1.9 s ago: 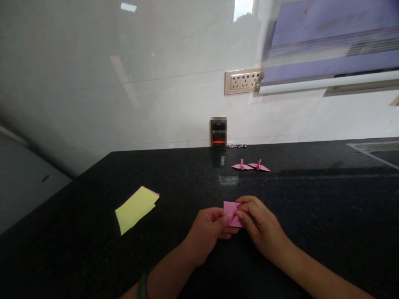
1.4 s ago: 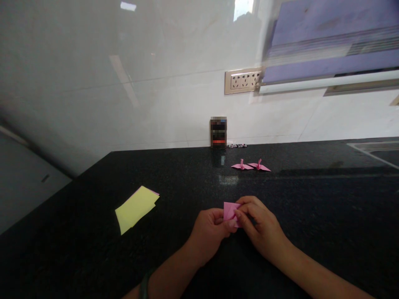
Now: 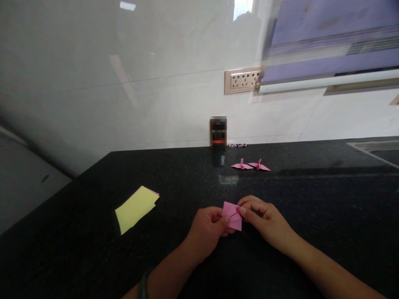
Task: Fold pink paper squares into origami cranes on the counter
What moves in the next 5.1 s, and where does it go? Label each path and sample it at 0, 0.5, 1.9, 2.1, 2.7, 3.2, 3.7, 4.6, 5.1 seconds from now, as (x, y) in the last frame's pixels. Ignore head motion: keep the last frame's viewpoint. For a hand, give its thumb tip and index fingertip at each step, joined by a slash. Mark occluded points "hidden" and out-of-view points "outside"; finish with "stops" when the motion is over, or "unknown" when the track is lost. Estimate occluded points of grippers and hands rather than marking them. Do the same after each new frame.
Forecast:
partly folded pink origami paper: (233, 216) (233, 226) (236, 224) (236, 226) (234, 226) (233, 223) (233, 224) (239, 219) (243, 223)
left hand: (232, 217)/(237, 219) (230, 217)/(230, 210) (234, 216)/(237, 224) (234, 216)/(234, 229) (232, 215)/(231, 229) (230, 213)/(229, 227) (231, 214)/(229, 227) (234, 217)/(234, 231) (236, 221)/(238, 237)
right hand: (241, 209)/(242, 221) (234, 227)/(239, 230) (238, 212)/(240, 220) (239, 211)/(240, 220) (236, 216)/(236, 219) (233, 220)/(232, 218) (232, 221)/(232, 218) (241, 208)/(240, 215) (237, 216)/(235, 222)

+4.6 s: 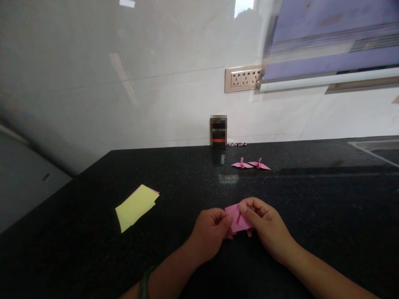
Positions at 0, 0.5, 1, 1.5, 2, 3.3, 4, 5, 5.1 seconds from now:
partly folded pink origami paper: (238, 218) (242, 221) (244, 223) (242, 220) (240, 222) (230, 219) (227, 222) stops
left hand: (233, 215)/(234, 230) (235, 220)/(237, 236) (236, 222)/(238, 236) (239, 220)/(240, 228) (238, 221)/(239, 227) (227, 209)/(230, 210) (225, 207)/(231, 212) (227, 209)/(228, 215) (227, 208)/(228, 214)
right hand: (240, 206)/(239, 214) (236, 215)/(235, 220) (246, 201)/(246, 224) (239, 211)/(244, 224) (243, 205)/(245, 224) (235, 215)/(237, 219) (242, 226)/(226, 216) (238, 214)/(237, 221) (234, 217)/(237, 225)

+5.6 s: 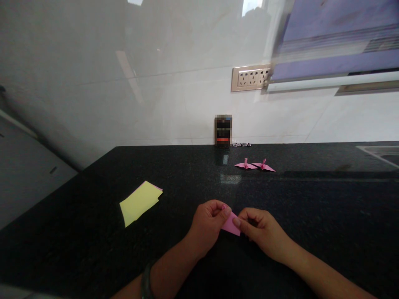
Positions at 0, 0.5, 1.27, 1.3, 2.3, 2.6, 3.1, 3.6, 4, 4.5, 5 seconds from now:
partly folded pink origami paper: (231, 223) (230, 225) (233, 229) (233, 230) (233, 210) (234, 208) (237, 209) (234, 209) (236, 228) stops
left hand: (232, 209)/(233, 213) (231, 209)/(231, 218) (235, 214)/(235, 222) (236, 216)/(235, 222) (230, 207)/(237, 205) (233, 208)/(240, 204) (238, 211)/(244, 205) (237, 211)/(242, 208) (236, 226)/(234, 217) (238, 218)/(239, 219) (237, 217)/(238, 222)
right hand: (234, 222)/(240, 231) (235, 223)/(242, 234) (235, 223)/(244, 236) (235, 223)/(245, 237) (243, 222)/(233, 219) (245, 216)/(237, 216) (243, 211)/(242, 216) (242, 213)/(240, 212) (237, 232)/(239, 234) (234, 231)/(238, 237) (234, 232)/(238, 238)

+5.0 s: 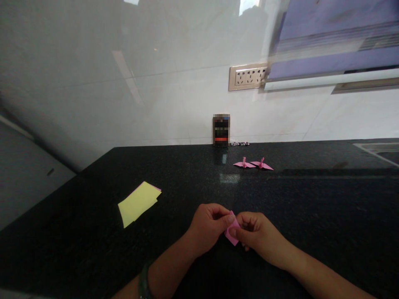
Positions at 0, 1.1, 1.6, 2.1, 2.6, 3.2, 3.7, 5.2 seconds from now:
partly folded pink origami paper: (233, 228) (235, 220) (238, 226) (239, 221) stops
left hand: (235, 216)/(235, 221) (232, 213)/(232, 228) (235, 217)/(233, 231) (237, 219)/(237, 229) (240, 221)/(241, 230) (244, 225)/(240, 229) (244, 225)/(243, 229) (238, 214)/(244, 230)
right hand: (232, 231)/(236, 236) (232, 221)/(238, 231) (238, 209)/(242, 223) (241, 206)/(244, 220) (238, 213)/(238, 224) (242, 208)/(241, 229) (243, 206)/(243, 227) (246, 214)/(242, 214)

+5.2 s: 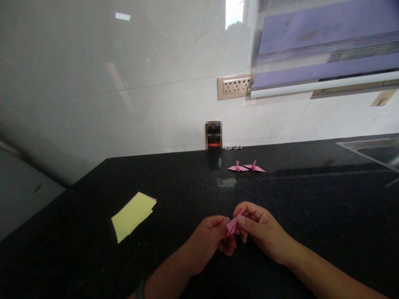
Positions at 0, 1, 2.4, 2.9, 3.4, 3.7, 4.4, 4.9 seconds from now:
left hand: (231, 219)/(238, 234) (235, 226)/(233, 231) (230, 222)/(230, 219) (231, 223)/(229, 222) (230, 224)/(229, 220) (229, 217)/(234, 227) (230, 224)/(232, 221) (231, 224)/(233, 227)
right hand: (238, 218)/(235, 218) (232, 222)/(230, 212) (231, 221)/(232, 222) (231, 222)/(232, 223) (233, 223)/(235, 223) (239, 222)/(234, 228) (233, 223)/(227, 221) (233, 224)/(231, 229)

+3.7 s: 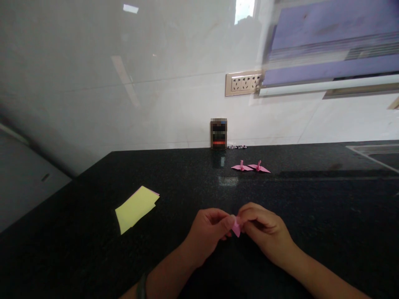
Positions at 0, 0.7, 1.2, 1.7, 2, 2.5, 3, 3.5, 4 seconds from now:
left hand: (234, 216)/(238, 226) (234, 222)/(236, 220) (236, 223)/(237, 226) (235, 221)/(236, 227) (234, 220)/(236, 229) (234, 221)/(236, 231) (233, 220)/(236, 230) (229, 213)/(230, 224) (234, 217)/(236, 218)
right hand: (243, 221)/(239, 227) (238, 222)/(232, 220) (238, 223)/(236, 228) (236, 223)/(235, 229) (236, 223)/(235, 231) (238, 220)/(239, 231) (234, 224)/(237, 230) (241, 219)/(234, 215) (236, 230)/(236, 230)

